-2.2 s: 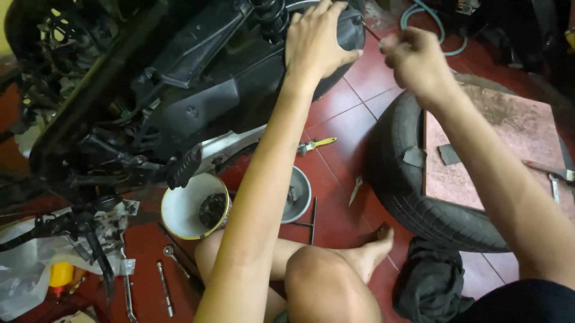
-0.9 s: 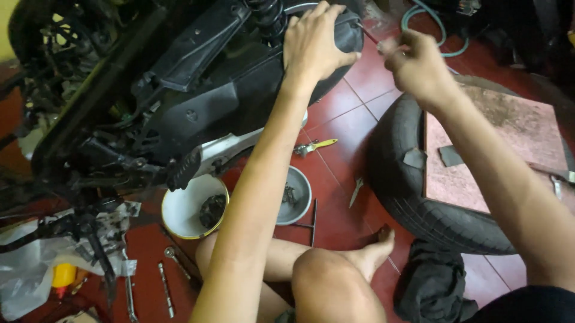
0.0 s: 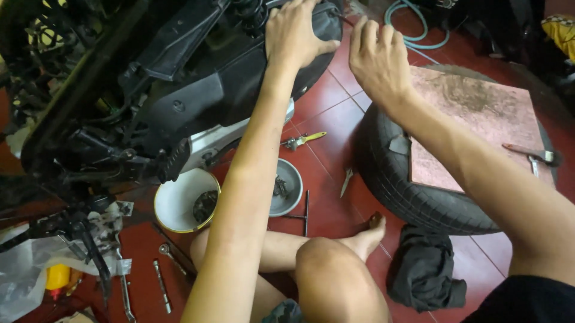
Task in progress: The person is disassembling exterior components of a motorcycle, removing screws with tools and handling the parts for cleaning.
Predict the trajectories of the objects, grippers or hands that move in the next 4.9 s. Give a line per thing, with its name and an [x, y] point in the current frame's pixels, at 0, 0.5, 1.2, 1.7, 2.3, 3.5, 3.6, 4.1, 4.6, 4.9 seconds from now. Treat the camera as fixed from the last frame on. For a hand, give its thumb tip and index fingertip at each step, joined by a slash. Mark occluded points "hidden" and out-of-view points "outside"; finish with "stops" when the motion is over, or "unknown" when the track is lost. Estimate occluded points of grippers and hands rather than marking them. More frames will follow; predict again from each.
red-shafted screwdriver: [354, 26] [353, 30] [354, 32] [352, 66] [330, 178] [255, 183] [247, 179] [195, 152] [187, 147] [187, 149]
left hand: [332, 44]/[320, 0] [332, 41]/outside [333, 42]/[315, 7] [260, 97]/[278, 63] [260, 100]/[270, 75] [184, 150]/[138, 112] [183, 148]/[136, 110] [194, 141]/[148, 104] stops
right hand: [364, 41]/[366, 15] [358, 37]/[365, 38] [356, 25]/[352, 46] [358, 72]/[351, 77] [334, 180]/[325, 184] [259, 195]/[254, 181] [251, 194]/[246, 176] [207, 164]/[191, 143] [195, 159]/[184, 139] [193, 159]/[187, 140]

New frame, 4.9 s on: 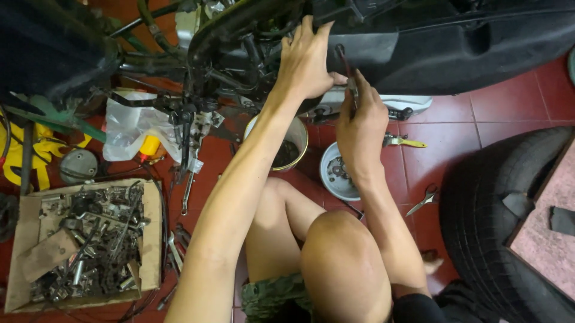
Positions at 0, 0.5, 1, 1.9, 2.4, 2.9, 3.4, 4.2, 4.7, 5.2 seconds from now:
left hand: [338, 78]/[329, 21] [337, 76]/[331, 17] [340, 77]/[333, 17] [338, 77]/[334, 19] [339, 72]/[337, 16] [345, 76]/[347, 20] [344, 80]/[347, 28] [339, 80]/[349, 27] [352, 77]/[358, 22] [345, 75]/[352, 24]
right hand: [349, 94]/[357, 72] [346, 98]/[353, 72] [350, 96]/[356, 70] [345, 96]/[357, 72] [369, 79]/[361, 79] [345, 106]/[357, 77] [365, 79]/[357, 81] [346, 101]/[347, 90] [352, 89]/[350, 88] [354, 92]/[365, 80]

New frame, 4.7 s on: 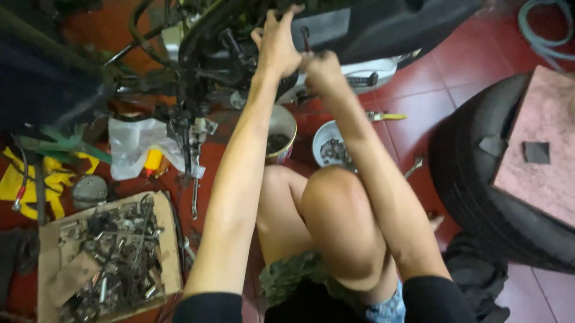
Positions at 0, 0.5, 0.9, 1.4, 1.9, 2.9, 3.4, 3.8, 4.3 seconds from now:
red-shafted screwdriver: [309, 54] [307, 48] [310, 50] [308, 44] [309, 51] [311, 45] [313, 43] [314, 37] [319, 52]
right hand: [307, 61]/[306, 60] [310, 62]/[315, 50] [319, 47]/[312, 54] [318, 63]/[320, 41] [315, 51]/[309, 51] [321, 45]/[316, 48] [321, 62]/[323, 48] [313, 47]/[314, 49] [326, 51]/[322, 63]

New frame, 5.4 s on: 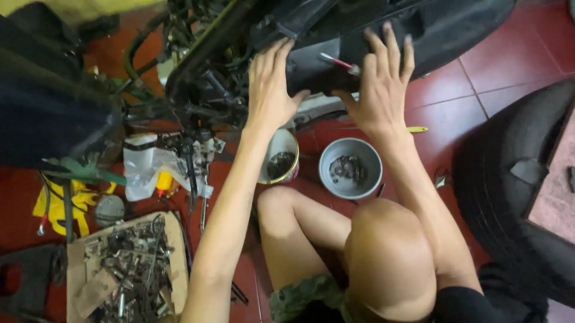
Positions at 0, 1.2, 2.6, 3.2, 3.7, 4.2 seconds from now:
red-shafted screwdriver: [347, 66] [335, 260] [270, 200] [314, 240] [286, 245] [247, 252]
white bucket with yellow rim: [277, 157] [267, 160] hidden [276, 206] [282, 203] [289, 205]
left hand: [305, 93]/[292, 40] [285, 180]/[282, 174] unknown
right hand: [341, 88]/[363, 62] [326, 227]/[321, 203] [285, 198]/[279, 197] [332, 246]/[327, 239] [328, 217]/[326, 213] [271, 196]/[263, 192]

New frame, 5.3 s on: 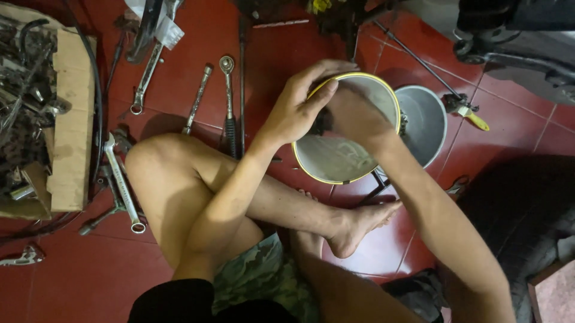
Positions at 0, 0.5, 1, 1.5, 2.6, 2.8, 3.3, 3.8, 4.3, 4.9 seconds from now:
white bucket with yellow rim: [345, 127] [347, 132] [348, 136] [343, 129] [334, 153] [334, 147] stops
small metal bolt: hidden hidden hidden [362, 158] [377, 83] [371, 26] outside outside outside outside
left hand: [340, 86]/[353, 68] [343, 88]/[356, 69] [342, 90]/[357, 71] [330, 77]/[346, 62] [332, 78]/[327, 61] [360, 7]/outside outside outside outside outside
right hand: [331, 128]/[324, 102] [313, 117]/[315, 116] [321, 113]/[321, 110] [364, 159]/[361, 152] [381, 82]/[385, 77] [374, 41]/[378, 35] [390, 10]/[395, 2] [395, 9]/outside outside/[404, 7] [390, 0]/[392, 5]

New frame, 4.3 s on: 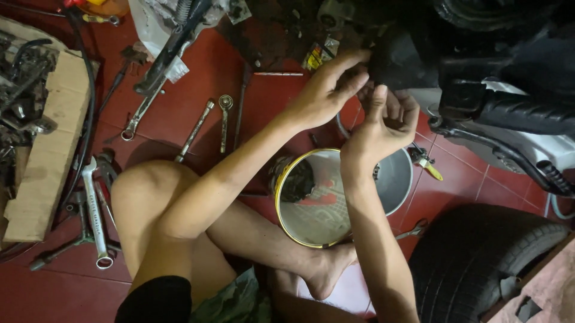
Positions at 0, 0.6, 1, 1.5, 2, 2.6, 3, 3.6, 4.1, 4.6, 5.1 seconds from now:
small metal bolt: [378, 84] [374, 82] [373, 74] [371, 77] [374, 80] [372, 80] [371, 86] [367, 91] hidden hidden hidden
left hand: [367, 80]/[374, 58] [373, 84]/[369, 59] [365, 73]/[364, 50] [364, 70]/[362, 63] [365, 71]/[364, 65] [366, 80]/[361, 50] [366, 89]/[358, 52] [366, 87]/[358, 59] [374, 92]/[365, 71] stops
right hand: [383, 90]/[389, 95] [378, 88]/[379, 91] [376, 83]/[374, 83] [376, 84]/[369, 80] [378, 86]/[364, 85] [375, 86]/[367, 83] [372, 93]/[365, 88] [366, 97]/[362, 95] [368, 101]/[365, 98] stops

